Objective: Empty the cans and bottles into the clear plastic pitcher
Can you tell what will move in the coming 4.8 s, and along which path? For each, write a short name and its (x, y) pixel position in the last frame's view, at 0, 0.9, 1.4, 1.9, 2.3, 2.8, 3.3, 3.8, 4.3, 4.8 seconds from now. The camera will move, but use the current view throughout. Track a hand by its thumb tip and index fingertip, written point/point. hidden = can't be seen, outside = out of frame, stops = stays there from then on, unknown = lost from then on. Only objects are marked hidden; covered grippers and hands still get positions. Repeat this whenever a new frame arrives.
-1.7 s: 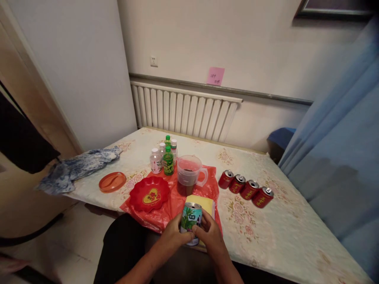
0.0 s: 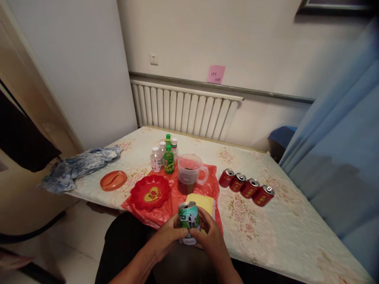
left hand: (190, 232)/(194, 214) (193, 222)/(194, 210) (189, 218)/(194, 212) (184, 215)/(189, 211) (184, 214)/(192, 211) (181, 211)/(192, 211) (179, 210)/(193, 213) (191, 226)/(193, 211) (193, 235)/(190, 214) (192, 242)/(192, 214)
right hand: (192, 230)/(194, 206) (195, 222)/(194, 209) (197, 219)/(195, 209) (198, 220)/(196, 209) (196, 222)/(196, 209) (195, 223)/(196, 210) (196, 224)/(196, 210) (195, 225)/(196, 211) (191, 233)/(192, 212) (191, 236)/(193, 212)

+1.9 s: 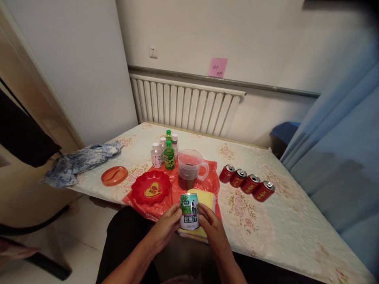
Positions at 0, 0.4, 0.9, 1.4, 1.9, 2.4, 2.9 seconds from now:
teal and white drink can: (189, 211) (189, 212) (189, 212) (188, 213) (188, 213) (190, 214) (192, 218)
left hand: (183, 209)/(189, 206) (184, 209)/(192, 205) (180, 205)/(192, 206) (179, 205)/(193, 207) (191, 221)/(193, 206) (193, 228)/(190, 208) (191, 235)/(192, 209)
right hand: (198, 214)/(196, 203) (196, 217)/(196, 204) (195, 217)/(196, 205) (196, 218)/(196, 205) (195, 220)/(196, 206) (191, 227)/(192, 206) (191, 230)/(193, 206)

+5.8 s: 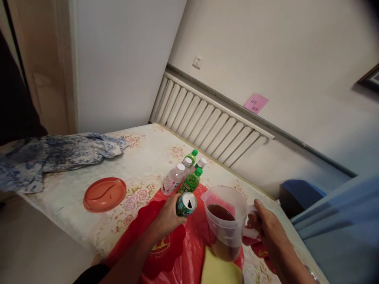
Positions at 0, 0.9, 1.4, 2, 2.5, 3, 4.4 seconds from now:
right hand: (254, 200)/(257, 226) (243, 194)/(254, 215) (239, 191)/(251, 211) (237, 190)/(249, 209) stops

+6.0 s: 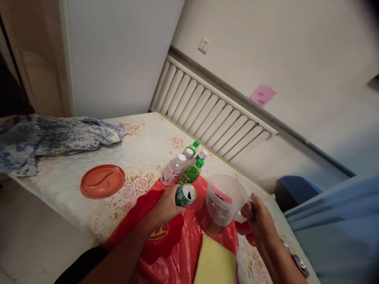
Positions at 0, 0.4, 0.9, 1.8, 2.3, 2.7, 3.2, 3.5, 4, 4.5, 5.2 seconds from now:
teal and white drink can: (185, 196) (185, 196) (187, 199) outside outside outside outside outside outside stops
left hand: (180, 207)/(185, 190) (180, 207)/(186, 190) (183, 211)/(189, 192) outside/(251, 274) outside/(236, 265) (226, 267)/(224, 259) stops
right hand: (252, 193)/(256, 214) (247, 201)/(245, 217) (246, 210)/(246, 222) outside/(251, 273) outside outside outside outside/(315, 281) outside outside outside

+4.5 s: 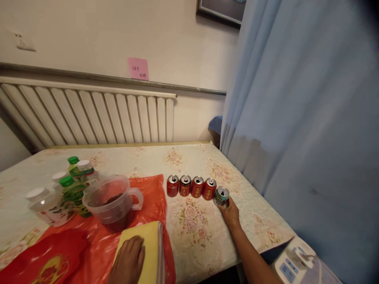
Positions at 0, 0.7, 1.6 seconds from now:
right hand: (220, 205)/(223, 195) (221, 204)/(224, 193) (225, 214)/(227, 207)

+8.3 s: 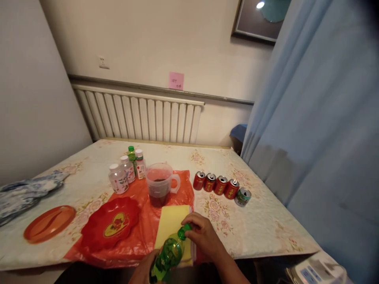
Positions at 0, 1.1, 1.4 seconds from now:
green plastic bottle: (169, 256) (149, 259) (151, 258)
green bottle cap: (185, 230) (176, 217) (177, 217)
left hand: (163, 280)/(169, 253) outside/(152, 256) outside/(153, 254)
right hand: (187, 232)/(182, 226) (179, 221)/(175, 214) (178, 220)/(175, 215)

